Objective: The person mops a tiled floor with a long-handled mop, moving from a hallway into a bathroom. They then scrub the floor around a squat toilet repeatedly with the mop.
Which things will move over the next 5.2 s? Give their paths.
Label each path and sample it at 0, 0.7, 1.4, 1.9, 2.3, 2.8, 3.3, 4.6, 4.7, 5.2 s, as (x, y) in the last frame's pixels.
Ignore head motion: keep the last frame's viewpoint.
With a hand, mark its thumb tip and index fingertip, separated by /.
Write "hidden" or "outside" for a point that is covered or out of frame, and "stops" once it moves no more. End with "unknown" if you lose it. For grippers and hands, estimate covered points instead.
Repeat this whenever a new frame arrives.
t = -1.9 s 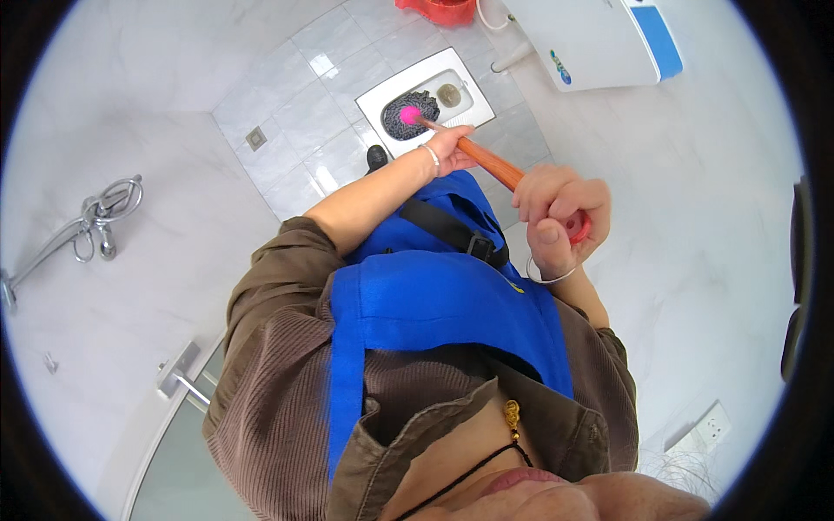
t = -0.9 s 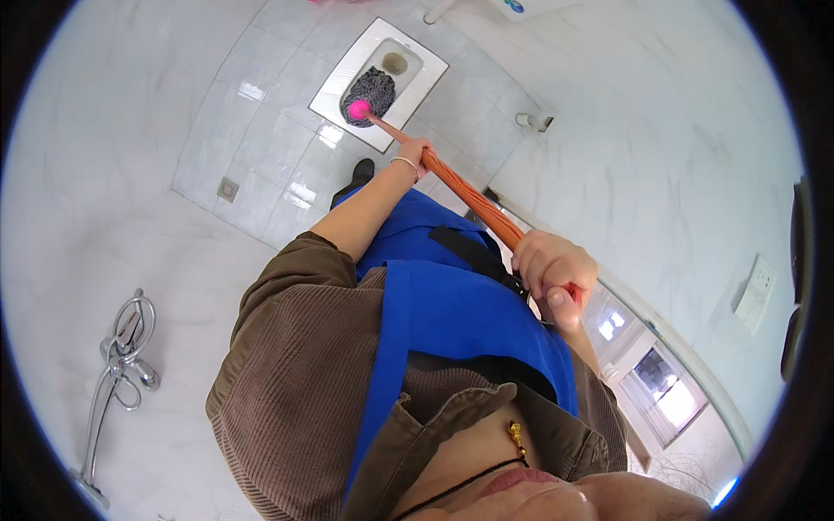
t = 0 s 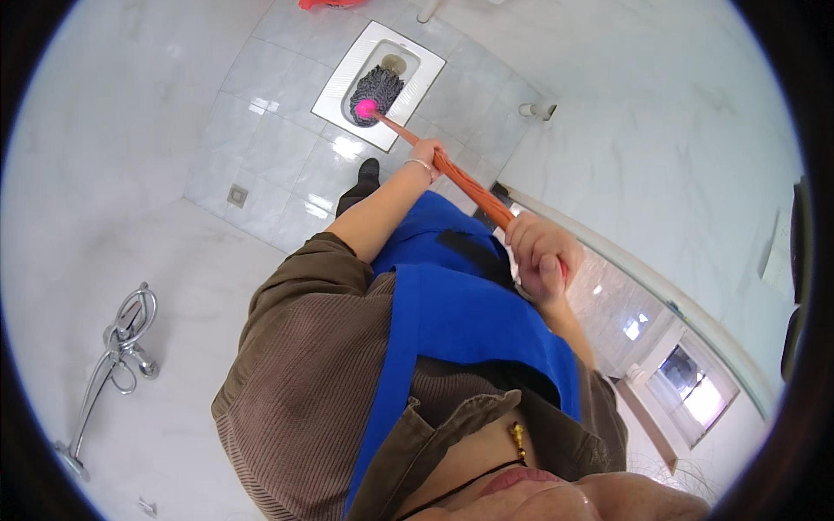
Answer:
mop with orange handle and pink-capped grey head: (439, 160) (474, 175) (431, 199) (453, 163) (545, 264) (472, 182) (474, 141) (518, 120) (503, 110) (554, 162)
left hand: (448, 138)/(443, 143) (467, 120)/(460, 130) (447, 161)/(442, 162) (435, 128)/(429, 134) (517, 177)/(511, 182) (472, 153)/(467, 156) (453, 135)/(449, 135) (479, 119)/(475, 120) (458, 100)/(455, 101) (499, 150)/(498, 152)
right hand: (555, 253)/(545, 263) (638, 482)/(640, 449) (563, 336)/(548, 340) (572, 307)/(575, 312) (649, 501)/(662, 478) (645, 352)/(622, 354) (594, 231)/(594, 232) (644, 208)/(636, 217) (627, 195)/(626, 202) (677, 371)/(677, 358)

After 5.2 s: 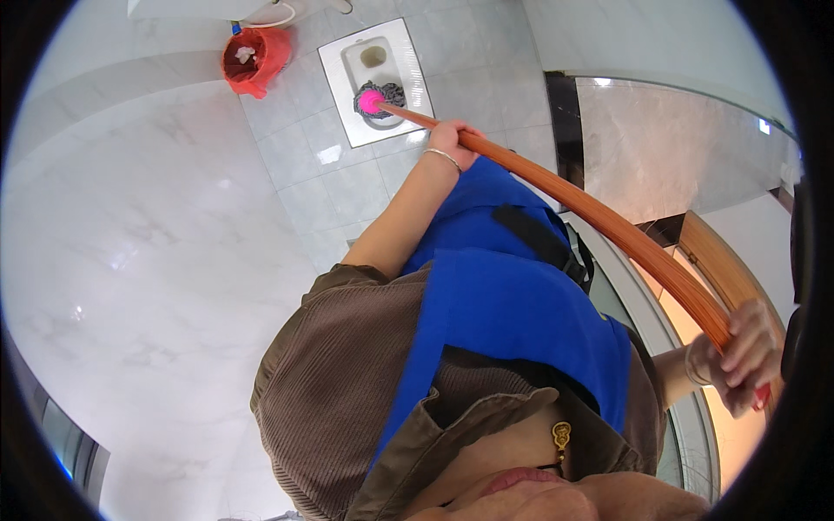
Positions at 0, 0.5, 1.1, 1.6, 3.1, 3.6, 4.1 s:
mop with orange handle and pink-capped grey head: (476, 143) (481, 124) (528, 152) (570, 189) (596, 195) (588, 190) (589, 192)
left hand: (463, 121)/(464, 124) (473, 115)/(472, 118) (468, 115)/(471, 123) (527, 158)/(532, 166) (519, 158)/(519, 165) stops
right hand: (729, 413)/(741, 381) (600, 190)/(609, 193) (702, 329)/(704, 303) (731, 433)/(738, 400) (718, 431)/(727, 404) stops

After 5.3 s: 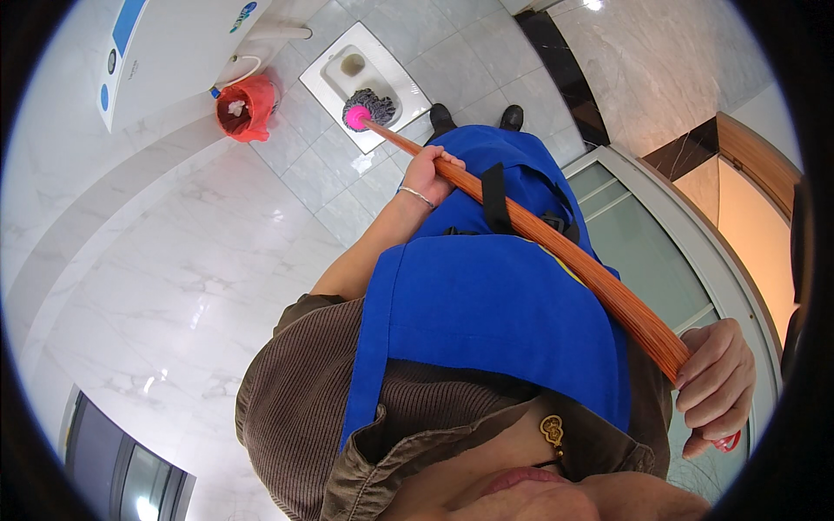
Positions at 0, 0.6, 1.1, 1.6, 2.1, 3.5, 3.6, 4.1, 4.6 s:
mop with orange handle and pink-capped grey head: (459, 178) (471, 188) (455, 182) (428, 129) (426, 159) (511, 191) stops
left hand: (440, 145)/(439, 153) (445, 149)/(446, 158) (439, 148)/(441, 154) (434, 113)/(431, 118) (414, 121)/(410, 127) (449, 142)/(443, 151) stops
right hand: (675, 461)/(691, 430) (679, 460)/(694, 431) (680, 453)/(697, 426) (517, 176)/(537, 179) (571, 380)/(601, 363) (694, 463)/(710, 429) stops

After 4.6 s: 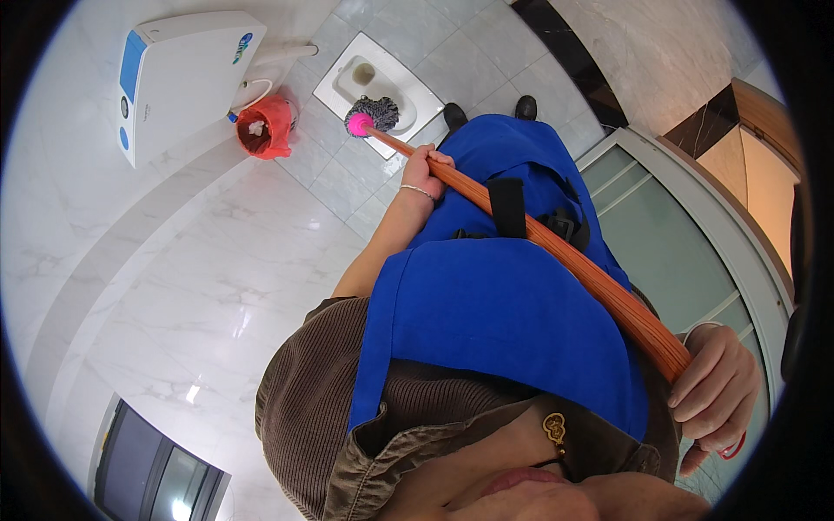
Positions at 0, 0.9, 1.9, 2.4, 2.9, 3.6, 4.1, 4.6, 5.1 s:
mop with orange handle and pink-capped grey head: (456, 181) (447, 185) (321, 193) (267, 270) (278, 287) (205, 260) (173, 280) (270, 192) (193, 250)
left hand: (432, 143)/(427, 151) (429, 142)/(425, 151) (340, 147)/(349, 147) (308, 173)/(315, 173) (312, 197)/(315, 198) (190, 247)/(200, 253) (110, 340)/(125, 346) (255, 187)/(259, 196) (102, 339)/(118, 347)
right hand: (674, 477)/(696, 439) (665, 495)/(689, 460) (284, 309)/(286, 304) (262, 520)/(264, 510) (252, 520)/(264, 508) (309, 230)/(299, 206) (591, 163)/(591, 160) (577, 137)/(575, 131) (581, 108)/(579, 104)

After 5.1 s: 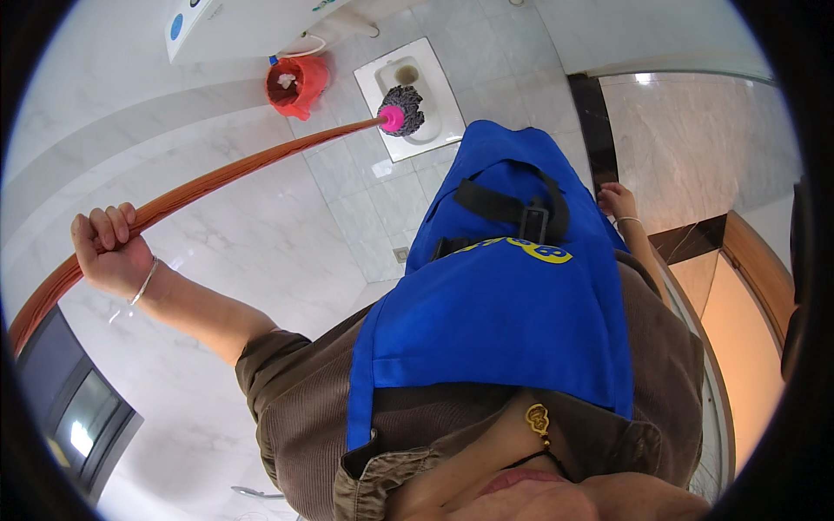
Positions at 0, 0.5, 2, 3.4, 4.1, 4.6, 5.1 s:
mop with orange handle and pink-capped grey head: (248, 165) (289, 135) (267, 210) (299, 111) (267, 174) (236, 183) (136, 215)
left hand: (89, 218)/(104, 236) (277, 122)/(277, 132) (79, 292)/(100, 320) (291, 102)/(287, 112) (96, 255)/(112, 285) (227, 169)/(228, 179) (94, 260)/(105, 267)
right hand: (600, 190)/(599, 186) (585, 200)/(585, 196) (591, 184)/(589, 180) (596, 178)/(594, 173) (600, 149)/(597, 146) (520, 142)/(520, 139) (418, 30)/(420, 30)

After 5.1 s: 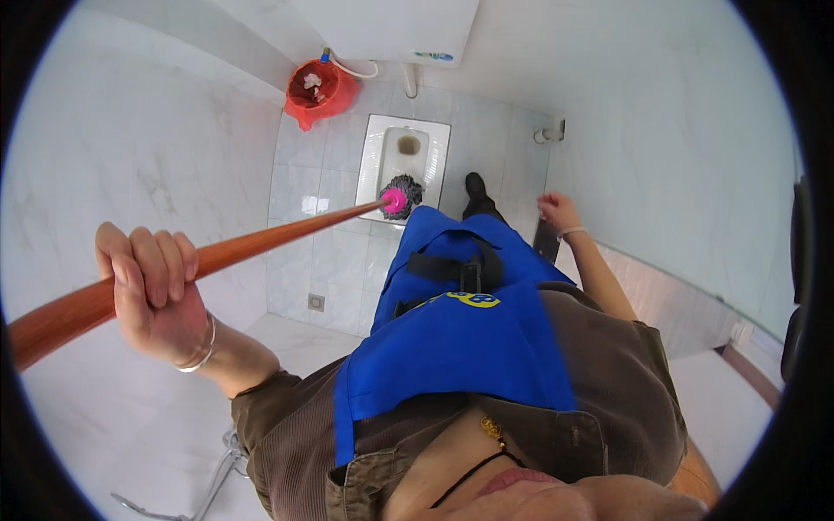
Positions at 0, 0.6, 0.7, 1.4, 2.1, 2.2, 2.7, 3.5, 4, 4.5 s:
mop with orange handle and pink-capped grey head: (267, 240) (363, 148) (363, 143) (313, 143) (306, 69) (330, 86) (325, 66) (328, 93) (316, 157) (319, 191)
left hand: (125, 259)/(137, 277) (334, 142)/(330, 154) (337, 138)/(334, 149) (310, 129)/(312, 138) (289, 64)/(289, 70) (319, 76)/(319, 81) (328, 50)/(326, 58) (340, 84)/(337, 91) (369, 120)/(361, 118) (357, 169)/(345, 172)
right hand: (538, 204)/(536, 201) outside outside outside outside outside outside outside (252, 62)/(287, 63) (310, 208)/(297, 196)

